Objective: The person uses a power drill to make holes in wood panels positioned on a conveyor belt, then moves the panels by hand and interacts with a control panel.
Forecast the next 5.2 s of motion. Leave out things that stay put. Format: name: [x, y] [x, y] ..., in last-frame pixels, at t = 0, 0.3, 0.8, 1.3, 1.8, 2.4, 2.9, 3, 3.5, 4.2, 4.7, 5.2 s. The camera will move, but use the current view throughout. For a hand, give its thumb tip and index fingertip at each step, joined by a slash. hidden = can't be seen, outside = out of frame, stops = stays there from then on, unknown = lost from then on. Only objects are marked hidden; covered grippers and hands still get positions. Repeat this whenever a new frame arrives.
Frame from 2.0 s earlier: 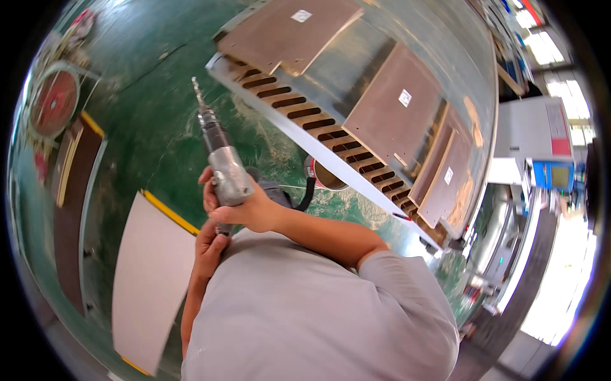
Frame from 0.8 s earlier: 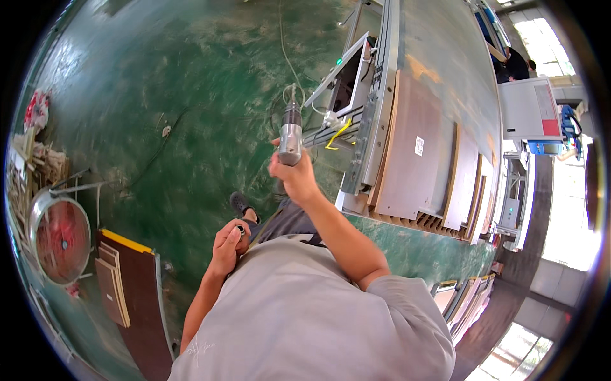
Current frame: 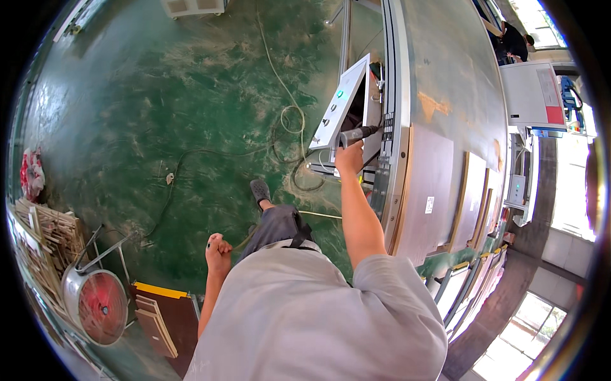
silver pneumatic drill: [352, 136] [361, 140] [320, 149] [327, 172] [324, 180] [338, 190] [313, 201] [292, 205] [241, 241] [361, 335] [409, 379] outside
yellowish air hose with metal coupler: [241, 244] [244, 225] [282, 195] [286, 223] [291, 228] [291, 227] [252, 262] [240, 270] [310, 243] [345, 265] [404, 330] [356, 325]
left hand: [218, 236]/[218, 237] [223, 208]/[228, 206] [282, 197]/[287, 191] [289, 228]/[286, 229] [295, 233]/[293, 233] [293, 230]/[292, 231] [248, 250]/[255, 252] [228, 266]/[233, 263] [224, 256]/[230, 244] [314, 269]/[323, 263] [454, 306]/[467, 297] [388, 292]/[384, 288]
right hand: [342, 147]/[359, 144] [349, 153]/[366, 146] [307, 178]/[306, 149] [306, 199]/[312, 168] [305, 208]/[308, 176] [314, 206]/[325, 185] [291, 215]/[298, 189] [269, 224]/[274, 195] [220, 279]/[223, 234] [332, 359]/[351, 334] [397, 379]/[410, 371] outside

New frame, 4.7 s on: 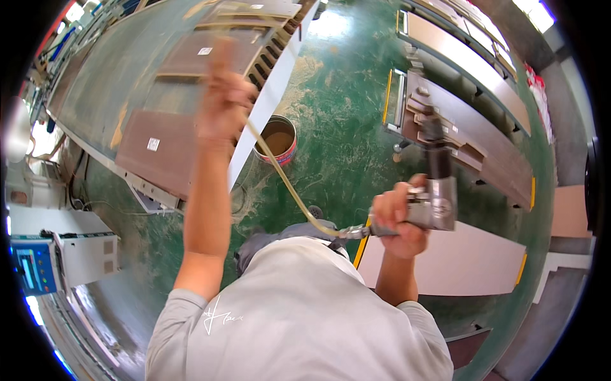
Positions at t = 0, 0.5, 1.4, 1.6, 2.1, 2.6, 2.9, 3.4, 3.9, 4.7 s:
silver pneumatic drill: [437, 190] [495, 226] [469, 215] [466, 215] [447, 201] [257, 191] [123, 253] [93, 236] [85, 212] [66, 210]
yellowish air hose with metal coupler: [286, 181] [334, 221] [297, 204] [290, 209] [286, 221] [198, 290] [149, 315] [130, 293] [100, 259] [77, 222]
left hand: [230, 92]/[230, 61] [257, 183]/[263, 183] [196, 227]/[195, 234] [195, 234]/[195, 242] [210, 259]/[209, 257] [215, 320]/[215, 318] [180, 304]/[175, 292] [132, 274]/[137, 265] [106, 245]/[113, 246] [82, 237]/[85, 241]
right hand: [403, 231]/[411, 181] [476, 237]/[487, 215] [448, 226]/[459, 201] [445, 227]/[455, 202] [426, 224]/[432, 194] [260, 230]/[246, 195] [139, 281]/[124, 256] [103, 260]/[93, 242] [89, 233]/[86, 218] [69, 227]/[68, 212]

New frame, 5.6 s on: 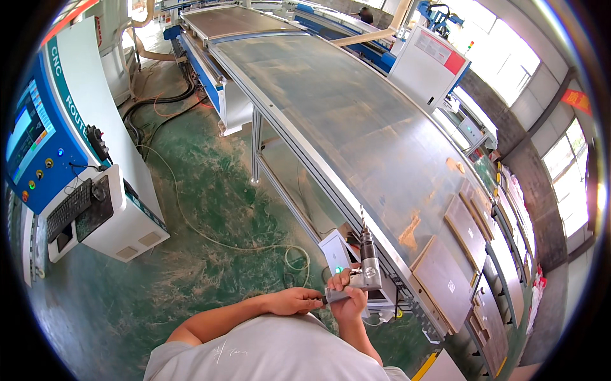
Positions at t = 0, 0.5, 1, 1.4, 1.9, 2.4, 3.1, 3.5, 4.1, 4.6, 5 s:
silver pneumatic drill: [368, 271] [372, 271] [378, 276] [380, 280] [380, 279] [378, 278] [379, 280] [379, 280] [381, 280] [378, 282] [377, 283]
right hand: [349, 290]/[354, 264] [351, 289]/[357, 265] [356, 293]/[364, 268] stops

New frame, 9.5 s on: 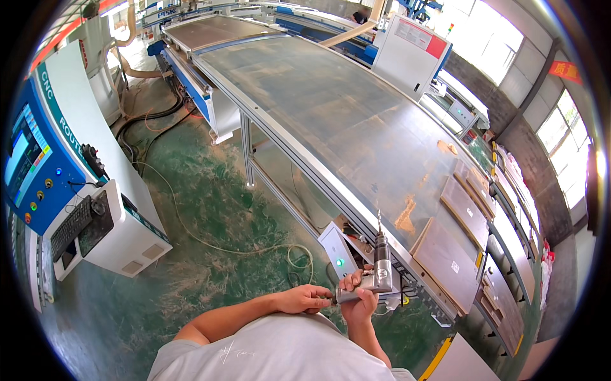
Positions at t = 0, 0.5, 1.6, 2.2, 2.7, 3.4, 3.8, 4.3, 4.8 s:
yellowish air hose with metal coupler: [312, 268] [314, 272] [312, 281] [311, 285] [314, 286] [307, 310] stops
left hand: [329, 303]/[332, 306] [327, 302]/[334, 297] [285, 283]/[290, 282] [287, 295]/[289, 293] [304, 304]/[306, 300] [306, 343]/[308, 339] [350, 335]/[350, 331] [449, 317]/[449, 313] [454, 306]/[454, 302]
right hand: [359, 290]/[368, 266] [365, 288]/[373, 262] [359, 294]/[374, 291] [365, 269]/[380, 269] [362, 276]/[380, 271] [364, 339]/[368, 335] [390, 350]/[398, 340] [450, 368]/[455, 367] [479, 307]/[478, 303]

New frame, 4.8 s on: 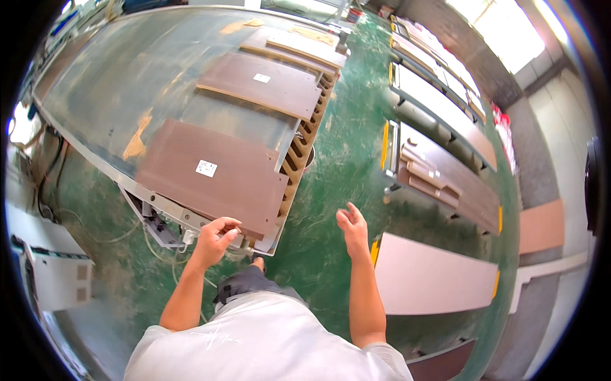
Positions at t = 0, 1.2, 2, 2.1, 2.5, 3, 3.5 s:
brown notched wood panel with label: [260, 84] [261, 74] [226, 170] [223, 172] [217, 180] [232, 186] [235, 182]
left hand: [234, 230]/[238, 223] [233, 263]/[230, 258] [144, 197]/[141, 193] [144, 183]/[138, 178] [152, 156]/[144, 156] [157, 145]/[153, 144] [224, 151]/[215, 130]
right hand: [339, 213]/[348, 203] [302, 87]/[298, 87] [302, 205]/[296, 194] [301, 220]/[308, 215] [265, 203]/[260, 205] [287, 206]/[285, 206] [317, 188]/[310, 194]

